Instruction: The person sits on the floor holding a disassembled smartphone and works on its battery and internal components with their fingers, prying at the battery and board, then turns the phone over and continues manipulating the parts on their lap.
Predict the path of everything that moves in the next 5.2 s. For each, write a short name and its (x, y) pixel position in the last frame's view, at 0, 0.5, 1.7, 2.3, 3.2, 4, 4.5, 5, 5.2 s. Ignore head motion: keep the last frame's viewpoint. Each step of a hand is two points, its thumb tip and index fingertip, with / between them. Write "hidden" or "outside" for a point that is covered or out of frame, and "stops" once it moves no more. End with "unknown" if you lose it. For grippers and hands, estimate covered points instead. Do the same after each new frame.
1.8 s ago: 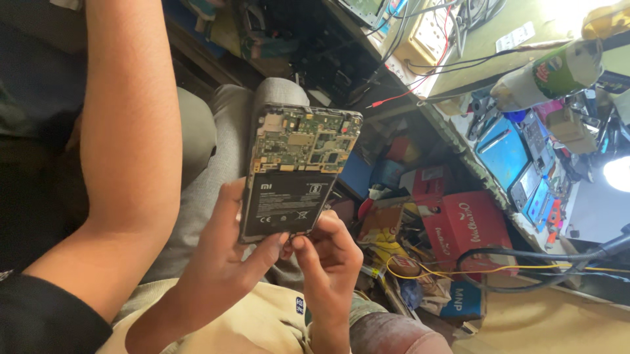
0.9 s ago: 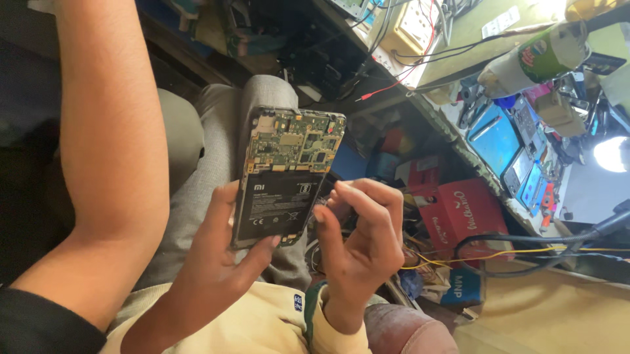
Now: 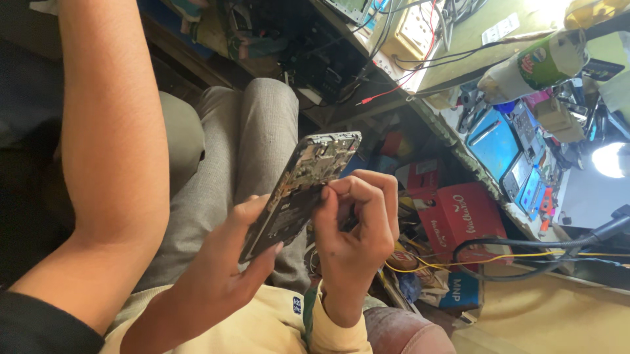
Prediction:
disassembled smartphone with exposed battery: (297, 193) (295, 191) (299, 197) (303, 199) (309, 203) stops
right hand: (327, 189)/(337, 187) (343, 193)/(356, 191) (345, 195)/(396, 171) (347, 197)/(393, 184) (350, 194)/(389, 190) (350, 196)/(386, 192) (351, 192)/(381, 187) stops

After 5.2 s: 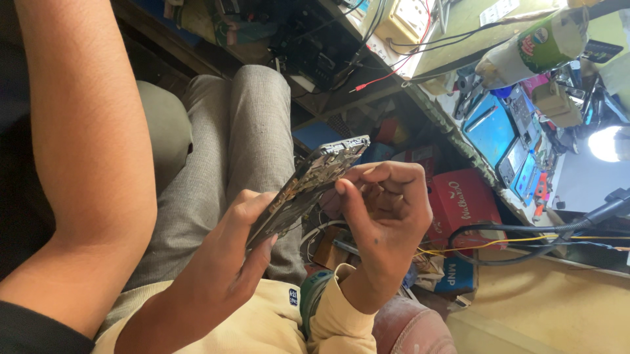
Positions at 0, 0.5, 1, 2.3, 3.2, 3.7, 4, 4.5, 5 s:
disassembled smartphone with exposed battery: (305, 189) (315, 199) (312, 206) (242, 154) (238, 156) (237, 156) (236, 154) (237, 138) (235, 146)
left hand: (272, 240)/(278, 196) (267, 240)/(288, 198) (265, 242)/(280, 202) (241, 174)/(242, 128) (241, 176)/(240, 129) (239, 177)/(240, 130) (241, 174)/(243, 131) outside outside
right hand: (344, 181)/(376, 175) (350, 188)/(357, 166) (345, 199)/(348, 183) (271, 223)/(273, 196) (268, 221)/(271, 197) (271, 222)/(273, 194) (278, 218)/(281, 192) (218, 112)/(246, 90) (228, 152)/(246, 125)

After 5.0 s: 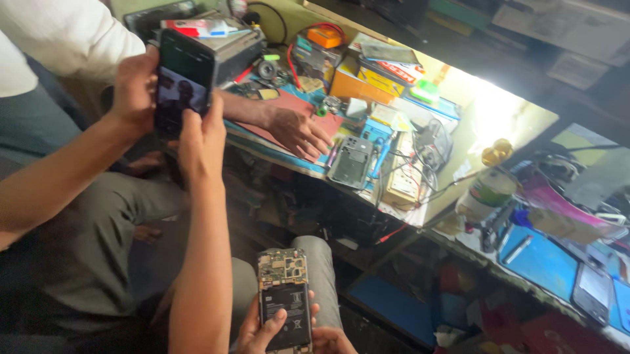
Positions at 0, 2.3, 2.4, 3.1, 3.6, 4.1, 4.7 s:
disassembled smartphone with exposed battery: (285, 307) (290, 313) (291, 317) (310, 327) (309, 327) (315, 332) (299, 320)
left hand: (214, 93)/(199, 94) (275, 255)/(289, 247) (284, 314)/(295, 293) (304, 348)/(311, 330) (305, 349)/(312, 319) outside/(320, 333) (274, 322)/(312, 304)
right hand: (282, 314)/(296, 289) (311, 341)/(315, 326) (323, 346)/(328, 332) (318, 322)/(322, 310) (314, 324)/(317, 313) (325, 330)/(328, 320) outside

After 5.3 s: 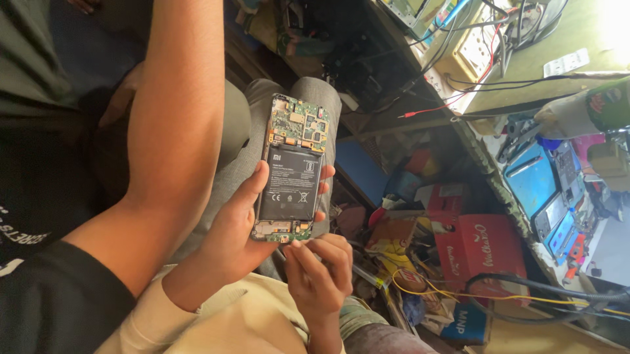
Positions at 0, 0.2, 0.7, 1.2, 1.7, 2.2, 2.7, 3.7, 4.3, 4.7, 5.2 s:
disassembled smartphone with exposed battery: (291, 170) (291, 171) (292, 170) (287, 174) (293, 177) (287, 174) (304, 184) (329, 177) (323, 187) (314, 192) (323, 192)
left hand: (257, 160)/(311, 156) (257, 159)/(310, 155) (268, 170)/(308, 151) (296, 215)/(307, 158) (297, 241)/(291, 165) (287, 231)/(275, 153) (289, 239)/(289, 153) (296, 226)/(304, 171) (288, 231)/(293, 180) (288, 231)/(293, 183) (301, 230)/(310, 188)
right hand: (287, 244)/(297, 243) (289, 240)/(297, 240) (289, 242)/(295, 238) (298, 242)/(299, 232) (317, 239)/(316, 240) (302, 227)/(315, 230) (310, 233)/(302, 217) (355, 226)/(332, 203) (358, 180)/(393, 144) (347, 184)/(378, 150) (354, 183)/(385, 150)

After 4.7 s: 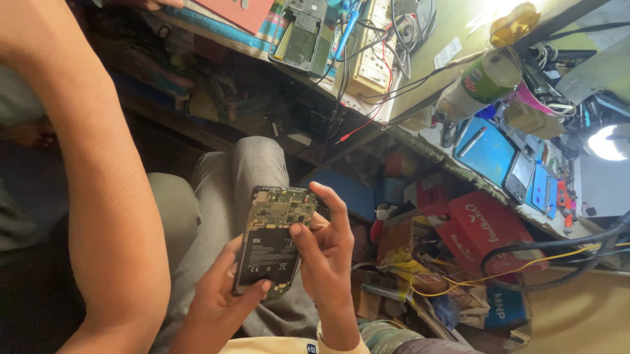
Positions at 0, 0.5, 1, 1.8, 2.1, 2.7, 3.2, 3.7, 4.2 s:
disassembled smartphone with exposed battery: (274, 242) (280, 240) (283, 239) (301, 229) (303, 229) (293, 231) (293, 237) (276, 227) (279, 221)
left hand: (266, 287)/(258, 238) (273, 283)/(272, 238) (277, 285)/(275, 237) (283, 295)/(276, 238) (275, 277)/(273, 241) (258, 268)/(278, 259) (255, 271)/(280, 264) (253, 262)/(269, 265) (256, 260)/(276, 262)
right hand: (295, 225)/(315, 183) (300, 223)/(321, 181) (303, 222)/(323, 181) (323, 248)/(297, 197) (333, 243)/(292, 200) (328, 232)/(295, 201) (323, 245)/(310, 206) (283, 226)/(292, 167) (288, 221)/(293, 135)

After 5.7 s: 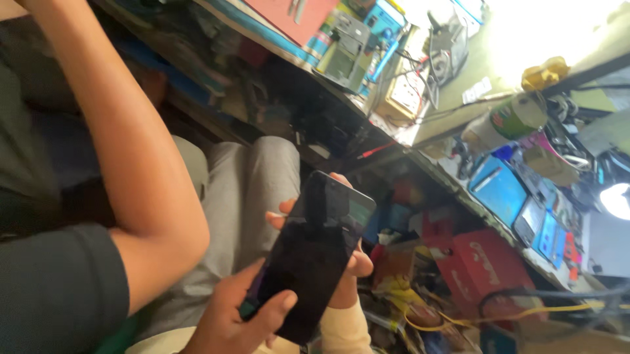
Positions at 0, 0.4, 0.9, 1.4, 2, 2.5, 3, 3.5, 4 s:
disassembled smartphone with exposed battery: (309, 257) (312, 261) (304, 263) (293, 249) (293, 249) (294, 251) (298, 248) stops
left hand: (287, 300)/(296, 271) (292, 308)/(298, 265) (285, 309)/(289, 275) (276, 294)/(276, 277) (278, 291)/(277, 269) (281, 292)/(278, 265) (285, 287)/(284, 265) stops
right hand: (366, 266)/(331, 177) (373, 269)/(336, 179) (351, 267)/(296, 221) (327, 251)/(311, 225) (328, 247)/(312, 222) (333, 246)/(324, 244) (336, 243)/(328, 243) (339, 244)/(333, 244) (332, 242)/(332, 241)

